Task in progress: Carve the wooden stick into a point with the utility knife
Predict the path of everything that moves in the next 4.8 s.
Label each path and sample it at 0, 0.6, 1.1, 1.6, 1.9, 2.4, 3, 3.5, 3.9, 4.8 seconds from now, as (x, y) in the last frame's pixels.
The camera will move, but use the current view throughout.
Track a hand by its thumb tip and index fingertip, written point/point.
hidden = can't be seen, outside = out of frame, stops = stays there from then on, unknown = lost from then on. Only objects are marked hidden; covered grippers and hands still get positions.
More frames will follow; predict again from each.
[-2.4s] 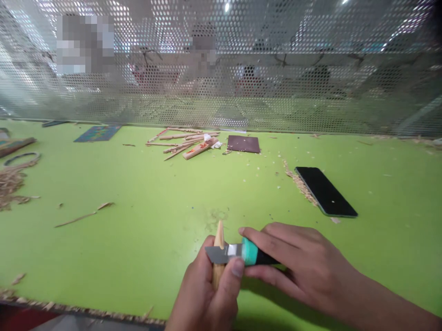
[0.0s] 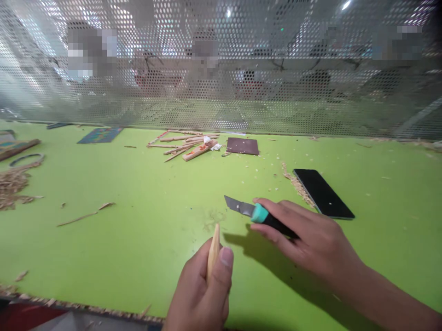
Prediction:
pointed wooden stick: (213, 259) (216, 272) (216, 262) (219, 269) (217, 270) (213, 279) (219, 275) stops
black and teal utility knife: (261, 215) (250, 254) (258, 220) (262, 206) (264, 209) (260, 231) (256, 260) (254, 258) (252, 251) (255, 255)
left hand: (231, 244)/(234, 270) (244, 258)/(237, 260) (239, 247)/(232, 265) (234, 246)/(233, 252) (239, 251)/(231, 254) (218, 239)/(231, 245) (252, 265)/(237, 259) (247, 256)/(235, 271) (240, 249)/(234, 273) (247, 252)/(234, 267)
right hand: (256, 228)/(252, 207) (252, 272)/(238, 240) (253, 236)/(247, 214) (255, 216)/(250, 201) (255, 218)/(252, 208) (257, 243)/(242, 229) (255, 276)/(249, 269) (258, 276)/(242, 243) (256, 264)/(244, 229) (255, 273)/(241, 239)

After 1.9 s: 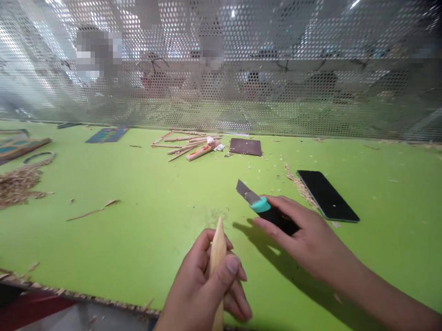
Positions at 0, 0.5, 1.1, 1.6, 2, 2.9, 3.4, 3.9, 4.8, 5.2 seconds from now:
pointed wooden stick: (218, 267) (214, 275) (219, 272) (219, 271) (218, 266) (219, 269) (221, 264) (224, 271) (222, 266) (220, 272)
black and teal utility knife: (266, 209) (261, 230) (257, 259) (255, 256) (252, 249) (255, 254) (268, 225) (258, 253) (260, 239) (254, 258)
left hand: (239, 249)/(232, 253) (219, 237)/(232, 243) (251, 262)/(237, 258) (248, 254)/(235, 269) (241, 246)/(235, 271) (247, 250)/(234, 265) (247, 247)/(237, 273) (249, 257)/(241, 274) (254, 257)/(249, 261) (263, 263)/(251, 264)
right hand: (256, 217)/(254, 208) (258, 242)/(243, 228) (255, 274)/(249, 268) (258, 274)/(243, 242) (256, 262)/(245, 228) (255, 271)/(242, 238) (265, 236)/(253, 209) (255, 270)/(243, 240) (258, 252)/(245, 229) (251, 279)/(237, 248)

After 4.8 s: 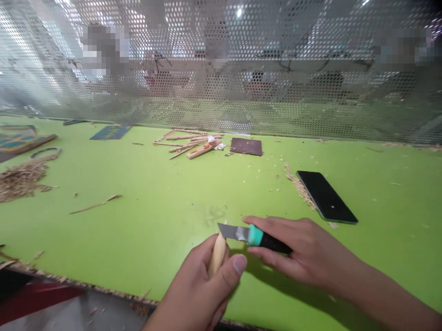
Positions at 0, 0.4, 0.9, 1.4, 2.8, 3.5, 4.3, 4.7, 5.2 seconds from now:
pointed wooden stick: (217, 261) (215, 267) (215, 261) (217, 254) (217, 264) (216, 252) (218, 265) (218, 260) (216, 265)
black and teal utility knife: (255, 236) (249, 255) (247, 250) (268, 213) (251, 249) (264, 214) (247, 252) (258, 228) (247, 251)
left hand: (248, 252)/(244, 258) (256, 258)/(246, 260) (242, 246)/(234, 267) (243, 242)/(238, 267) (252, 260)/(238, 270) (233, 239)/(228, 271) (245, 249)/(238, 274) (250, 252)/(235, 272) (253, 259)/(240, 281)
right hand: (252, 248)/(241, 226) (244, 274)/(233, 245) (248, 266)/(236, 233) (262, 220)/(256, 198) (249, 263)/(239, 238) (259, 223)/(251, 203) (245, 266)/(236, 237) (256, 238)/(247, 214) (243, 268)/(234, 238)

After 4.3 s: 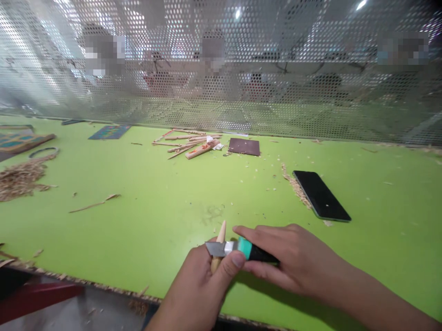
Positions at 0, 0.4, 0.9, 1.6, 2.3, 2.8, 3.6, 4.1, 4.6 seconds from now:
pointed wooden stick: (215, 262) (215, 256) (214, 262) (217, 257) (217, 248) (218, 254) (215, 256) (207, 268) (209, 263)
black and teal utility knife: (244, 249) (254, 225) (244, 248) (252, 232) (256, 217) (249, 237) (247, 240) (257, 213) (247, 237)
left hand: (241, 245)/(234, 271) (246, 249)/(232, 268) (249, 255)/(237, 277) (239, 242)/(237, 264) (233, 240)/(231, 281) (236, 240)/(232, 270) (243, 243)/(238, 264) (242, 250)/(228, 261) (235, 245)/(232, 274)
right hand: (241, 263)/(233, 235) (252, 235)/(243, 212) (240, 265)/(231, 235) (248, 243)/(240, 225) (252, 227)/(243, 209) (245, 247)/(238, 224) (243, 255)/(236, 230) (254, 220)/(248, 204) (247, 251)/(236, 225)

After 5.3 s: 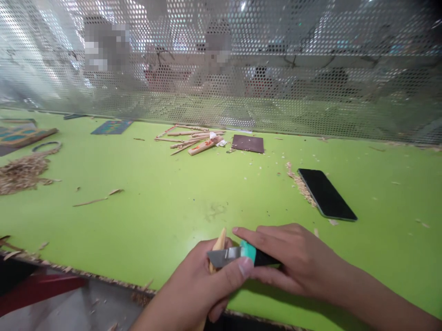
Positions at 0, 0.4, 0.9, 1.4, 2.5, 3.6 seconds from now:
pointed wooden stick: (213, 265) (213, 263) (215, 257) (218, 257) (220, 263) (217, 260)
black and teal utility knife: (247, 255) (247, 248) (270, 207) (250, 241) (251, 250) (249, 246)
left hand: (256, 263)/(236, 280) (248, 250)/(229, 288) (244, 243)/(224, 278) (256, 249)/(237, 270) (266, 269)/(238, 267) (259, 257)/(232, 270)
right hand: (246, 270)/(233, 237) (249, 262)/(238, 227) (264, 218)/(258, 193) (249, 253)/(238, 223) (253, 267)/(237, 234) (250, 260)/(237, 229)

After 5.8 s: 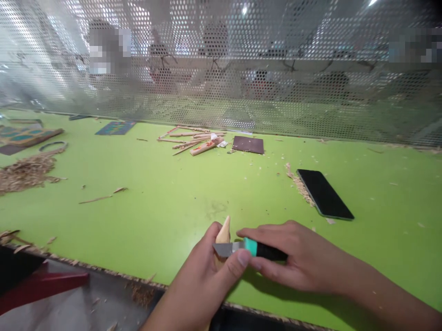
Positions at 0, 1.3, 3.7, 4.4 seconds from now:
pointed wooden stick: (220, 258) hidden (204, 235) (207, 231)
black and teal utility knife: (251, 247) (252, 190) hidden (261, 200)
right hand: (246, 259)/(238, 245) (250, 199)/(250, 184) unknown

